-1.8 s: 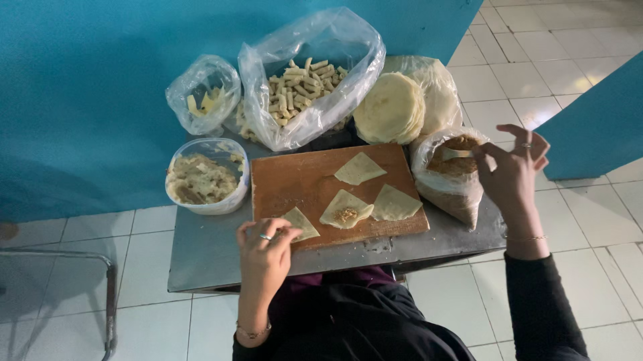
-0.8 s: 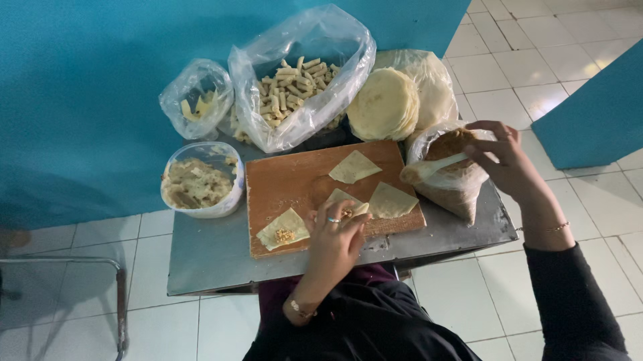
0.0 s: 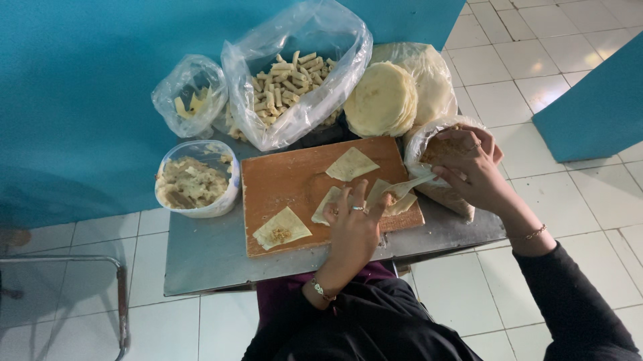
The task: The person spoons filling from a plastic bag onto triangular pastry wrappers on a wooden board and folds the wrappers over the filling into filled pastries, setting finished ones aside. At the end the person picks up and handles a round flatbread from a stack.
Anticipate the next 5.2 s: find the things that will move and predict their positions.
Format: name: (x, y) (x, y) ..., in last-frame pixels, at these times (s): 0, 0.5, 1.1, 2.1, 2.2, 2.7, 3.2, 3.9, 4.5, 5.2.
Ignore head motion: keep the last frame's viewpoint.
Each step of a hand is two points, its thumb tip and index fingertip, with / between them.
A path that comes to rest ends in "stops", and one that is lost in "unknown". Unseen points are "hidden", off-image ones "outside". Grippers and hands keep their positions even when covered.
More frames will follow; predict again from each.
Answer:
small pale plastic spoon: (410, 185) (411, 182) (378, 150) (377, 160) (377, 159) (372, 163) (370, 166) (470, 148) (458, 149) (458, 149)
left hand: (375, 219)/(387, 196) (377, 219)/(387, 196) (333, 200)/(334, 185) (333, 223)/(335, 212) (333, 223)/(336, 212) (333, 223)/(336, 213) (333, 224)/(335, 213) (318, 219)/(310, 213) (325, 219)/(321, 216) (343, 213)/(343, 194)
right hand: (434, 174)/(433, 168) (439, 170)/(437, 169) (402, 144)/(403, 140) (397, 168)/(397, 163) (398, 170)/(397, 164) (388, 178)/(391, 165) (393, 178)/(388, 171) (498, 153)/(505, 155) (363, 210)/(374, 202) (352, 211)/(357, 201)

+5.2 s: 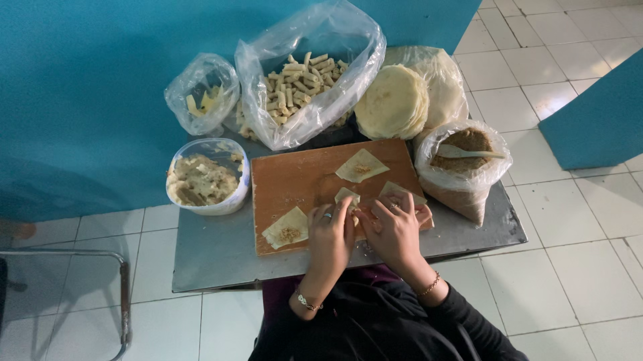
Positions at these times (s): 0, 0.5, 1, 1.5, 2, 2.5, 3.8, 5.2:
triangular pastry wrapper: (349, 205) (348, 203) (346, 205) (345, 201) (346, 200) (347, 201) (344, 199) (338, 193)
left hand: (350, 215)/(351, 195) (350, 215)/(347, 210) (352, 231)/(348, 211) (345, 212)/(344, 209) (345, 210)/(341, 202) (348, 216)/(343, 210) (340, 213)/(341, 206) (327, 209)/(331, 198)
right hand: (358, 213)/(363, 203) (358, 220)/(354, 208) (362, 220)/(356, 213) (356, 213)/(359, 207) (352, 211)/(356, 198) (358, 218)/(353, 203) (352, 216)/(347, 207) (357, 210)/(341, 190)

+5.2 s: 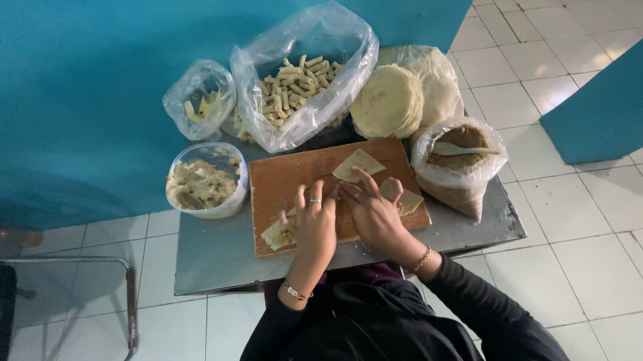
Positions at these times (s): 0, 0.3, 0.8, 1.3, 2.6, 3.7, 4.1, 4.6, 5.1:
triangular pastry wrapper: (280, 233) (280, 233) (280, 233) (280, 233) (290, 230) (287, 226) (286, 228) (285, 227) (288, 221)
left hand: (327, 209)/(331, 199) (326, 207)/(329, 190) (260, 216)/(260, 208) (250, 222)/(248, 217) (285, 232)/(279, 233) (298, 233)/(298, 223) (290, 246)/(299, 234) (293, 247)/(295, 226) (295, 232)/(293, 227)
right hand: (357, 210)/(340, 190) (358, 209)/(340, 190) (343, 188)/(335, 180) (313, 160)/(305, 153) (313, 235)/(317, 223) (311, 233)/(303, 209) (310, 242)/(298, 216) (311, 232)/(304, 220) (302, 242)/(298, 222)

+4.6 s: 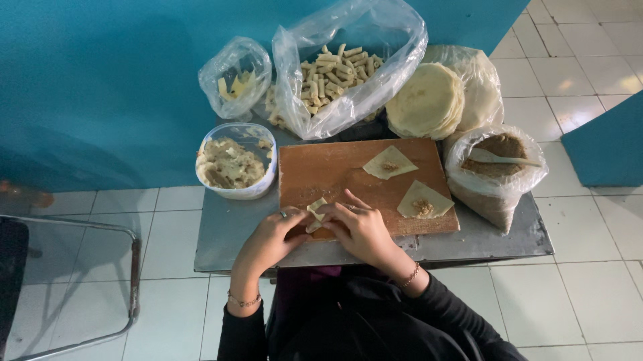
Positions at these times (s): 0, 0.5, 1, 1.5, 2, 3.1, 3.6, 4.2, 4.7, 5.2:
left hand: (308, 236)/(312, 216) (311, 222)/(310, 217) (312, 232)/(312, 217) (312, 223)/(315, 217) (308, 219)/(309, 214) (311, 225)/(312, 219) (309, 226)/(309, 216) (307, 221)/(308, 210) stops
right hand: (328, 224)/(323, 212) (318, 232)/(317, 212) (323, 228)/(320, 223) (325, 226)/(323, 217) (324, 225)/(321, 218) (320, 228)/(319, 211) (323, 222)/(319, 219) (314, 226)/(315, 215) (319, 223)/(316, 217) (321, 225)/(317, 211)

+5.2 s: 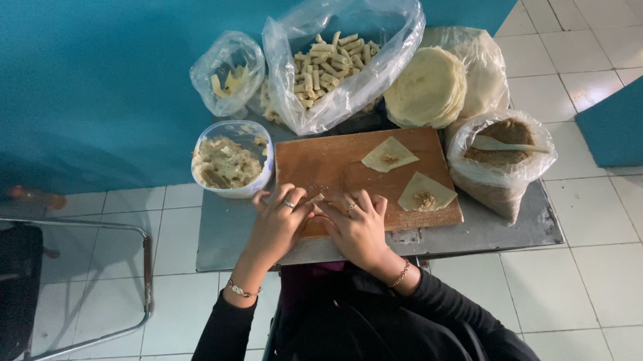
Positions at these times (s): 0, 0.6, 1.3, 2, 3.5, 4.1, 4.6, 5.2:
triangular pastry wrapper: (315, 202) (316, 202) (319, 197) (322, 189) hidden hidden hidden hidden
left hand: (310, 215)/(313, 206) (308, 214)/(307, 210) (311, 207)/(315, 195) (310, 199)/(316, 189) (379, 202)/(372, 192) (397, 202)/(393, 193) (418, 198)/(421, 179) (405, 201)/(413, 185)
right hand: (323, 220)/(318, 206) (323, 213)/(318, 208) (332, 204)/(323, 195) (336, 196)/(325, 184) (433, 169)/(434, 154) (439, 196)/(444, 189) (434, 197)/(439, 172) (426, 202)/(426, 170)

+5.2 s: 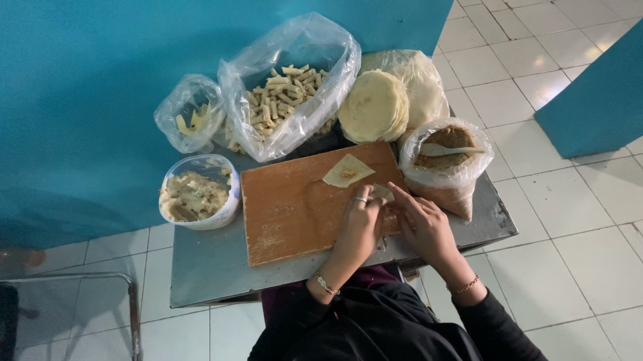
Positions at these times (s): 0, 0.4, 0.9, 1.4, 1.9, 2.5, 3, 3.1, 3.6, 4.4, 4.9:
left hand: (378, 213)/(383, 197) (377, 223)/(379, 211) (379, 216)/(375, 212) (382, 209)/(378, 204) (372, 208)/(380, 194) (376, 207)/(372, 200) (364, 211)/(371, 204) (365, 209)/(371, 203) (376, 203)/(375, 195) (375, 204)/(375, 198) (365, 208)/(371, 191)
right hand: (397, 211)/(391, 181) (401, 218)/(391, 194) (396, 209)/(388, 194) (392, 209)/(389, 201) (391, 203)/(389, 198) (390, 211)/(387, 203) (391, 207)/(385, 195) (391, 205)/(385, 195) (392, 208)/(383, 196) (389, 206)/(383, 191) (390, 202)/(381, 191)

